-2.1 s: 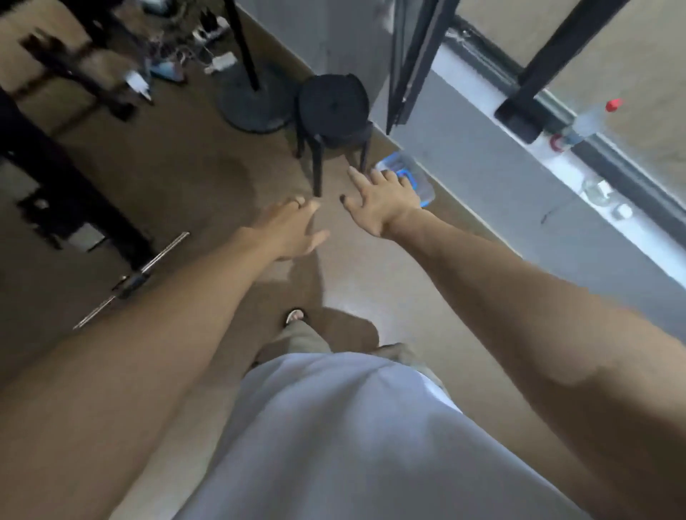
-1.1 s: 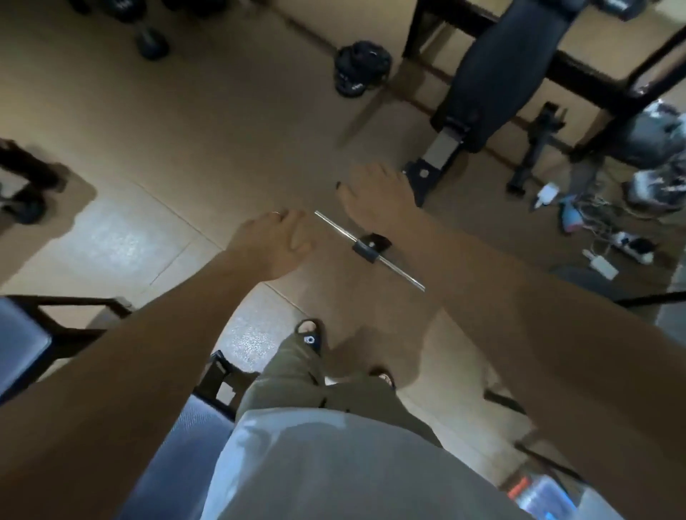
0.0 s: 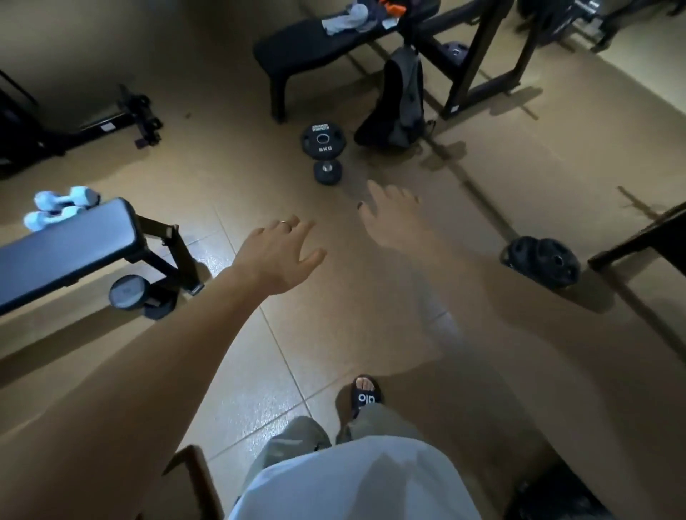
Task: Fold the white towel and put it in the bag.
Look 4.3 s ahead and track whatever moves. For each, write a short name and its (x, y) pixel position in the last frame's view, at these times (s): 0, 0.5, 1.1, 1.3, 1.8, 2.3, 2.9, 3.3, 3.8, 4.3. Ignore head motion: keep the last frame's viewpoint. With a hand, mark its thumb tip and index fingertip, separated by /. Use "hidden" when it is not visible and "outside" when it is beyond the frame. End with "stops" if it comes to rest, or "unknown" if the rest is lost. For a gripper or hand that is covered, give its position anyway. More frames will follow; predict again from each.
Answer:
white towel: (346, 20) (346, 20) (346, 20) (346, 20) (346, 20) (346, 20) (352, 26) (356, 35) (355, 38) (343, 28)
left hand: (323, 247)/(312, 220) (279, 60)/(275, 49) outside outside outside (351, 24)/(350, 9) (355, 23)/(351, 25) (358, 16)/(361, 25) (356, 21)/(360, 24) (345, 10)/(342, 8)
right hand: (364, 203)/(373, 182) (313, 40)/(322, 31) outside outside outside (357, 12)/(361, 9) (359, 17)/(358, 14) (359, 17)/(359, 14) (353, 17)/(355, 12) (353, 13)/(356, 11)

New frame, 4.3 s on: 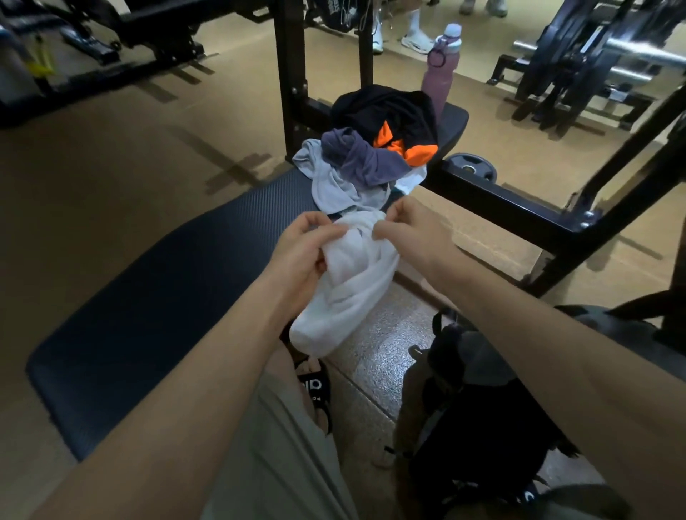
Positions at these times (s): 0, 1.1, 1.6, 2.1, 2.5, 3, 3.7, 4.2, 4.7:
white towel: (345, 279) (307, 258) (279, 239) (280, 239) (272, 244) (308, 237) (334, 216) (308, 228) (239, 242)
left hand: (347, 231)/(335, 229) (249, 182)/(237, 174) (175, 162)/(166, 157) (170, 195)/(161, 179) (248, 155)/(240, 160) (273, 217)/(271, 195) (301, 199)/(302, 212) (257, 197)/(248, 226) (236, 170)/(222, 184)
right hand: (374, 233)/(384, 223) (363, 217)/(358, 211) (363, 188)/(370, 176) (376, 162)/(381, 158) (294, 218)/(277, 173) (294, 154)/(296, 168) (309, 110)/(305, 132) (361, 133)/(344, 113) (316, 166)/(297, 153)

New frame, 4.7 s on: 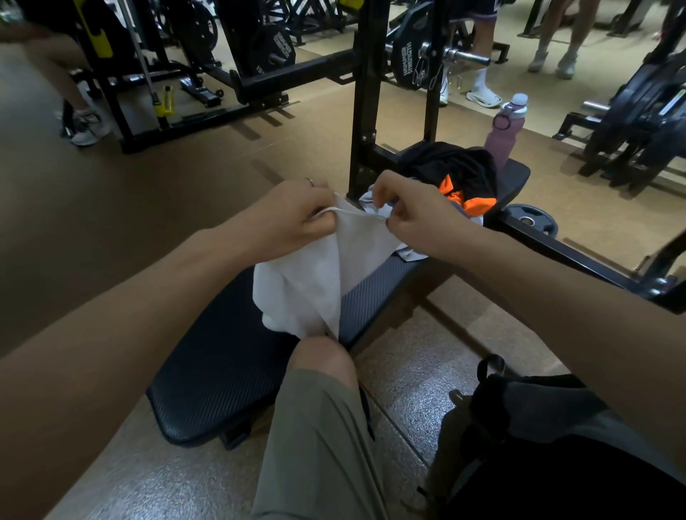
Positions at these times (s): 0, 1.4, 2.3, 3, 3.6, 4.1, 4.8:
white towel: (322, 268) (334, 264) (326, 294) (349, 279) (353, 266) (344, 258) (273, 192)
left hand: (331, 213)/(324, 224) (268, 231)/(248, 242) (332, 211)/(321, 211) (336, 221)/(334, 214) (307, 250)/(311, 238) (253, 263)/(259, 256) (180, 148)/(177, 149)
right hand: (391, 214)/(377, 203) (407, 194)/(413, 193) (336, 222)/(328, 221) (359, 188)/(353, 187) (373, 163)/(361, 165) (426, 155)/(416, 157) (363, 126)/(360, 131)

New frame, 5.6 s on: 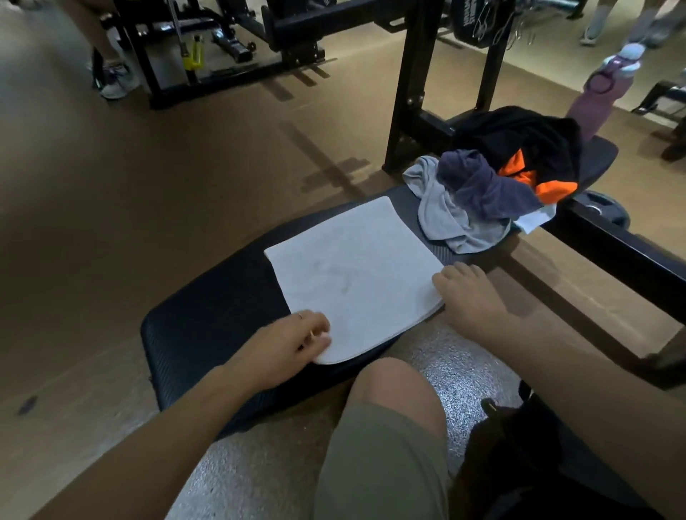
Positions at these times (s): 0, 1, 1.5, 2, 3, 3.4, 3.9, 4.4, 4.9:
white towel: (354, 276) (364, 273) (361, 276) (358, 270) (380, 263) (390, 263) (398, 263) stops
left hand: (329, 336)/(328, 336) (285, 248)/(293, 251) (267, 244)/(267, 235) (262, 259)/(263, 258) (313, 199)/(321, 198) (370, 196)/(368, 198) (385, 195)/(381, 196) (383, 196)/(379, 196) (382, 200)/(379, 187)
right hand: (452, 302)/(440, 291) (327, 381)/(321, 341) (326, 373)/(326, 347) (345, 349)/(336, 353) (424, 289)/(423, 307) (455, 288)/(455, 307) (461, 289)/(464, 298) stops

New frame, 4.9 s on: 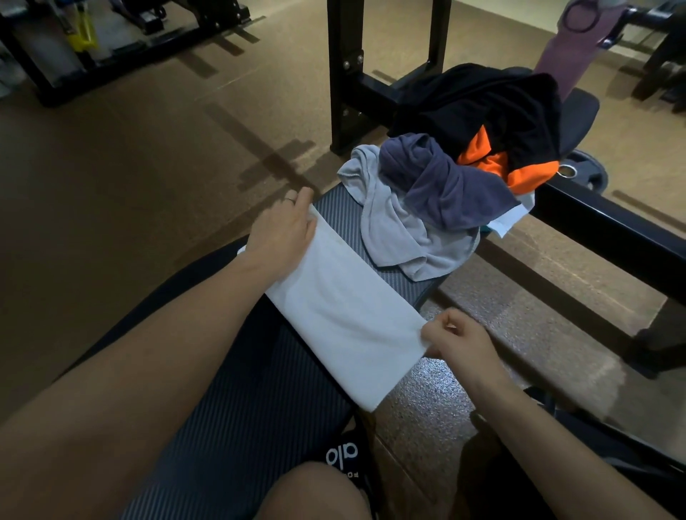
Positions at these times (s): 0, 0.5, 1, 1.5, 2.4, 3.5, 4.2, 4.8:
white towel: (341, 309) (333, 299) (331, 303) (318, 303) (312, 292) (314, 306) (310, 296) (313, 299)
left hand: (310, 218)/(305, 200) (372, 367)/(358, 298) (355, 395)/(351, 383) (313, 363)/(318, 367) (290, 345)/(288, 337) (275, 325)/(274, 334) (312, 357)/(288, 324) (279, 297)/(279, 292)
right hand: (423, 332)/(432, 337) (406, 313)/(418, 311) (412, 341)/(389, 325) (377, 322)/(413, 330) (372, 316)/(364, 304) (350, 292)/(362, 287) (354, 344)/(335, 314) (339, 282)/(339, 271)

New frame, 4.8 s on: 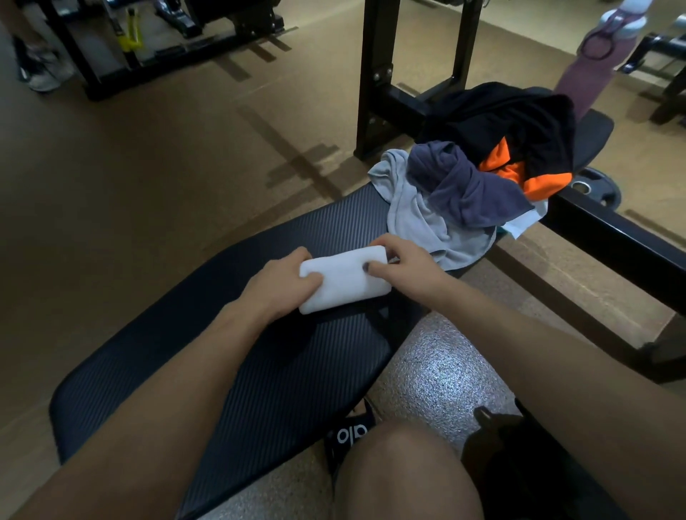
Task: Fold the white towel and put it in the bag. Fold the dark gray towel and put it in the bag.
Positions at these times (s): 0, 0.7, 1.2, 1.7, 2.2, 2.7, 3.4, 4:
white towel: (344, 279) (369, 323) (515, 515) outside outside outside hidden hidden
gray and black backpack: (584, 477) (584, 477) (584, 477) outside outside outside outside outside
left hand: (315, 275)/(314, 271) (348, 320)/(337, 316) (505, 498)/(516, 475) outside/(546, 510) outside outside outside (431, 317)/(431, 290)
right hand: (368, 265)/(368, 256) (400, 318)/(398, 273) outside/(511, 478) outside outside outside outside (479, 302)/(485, 263)

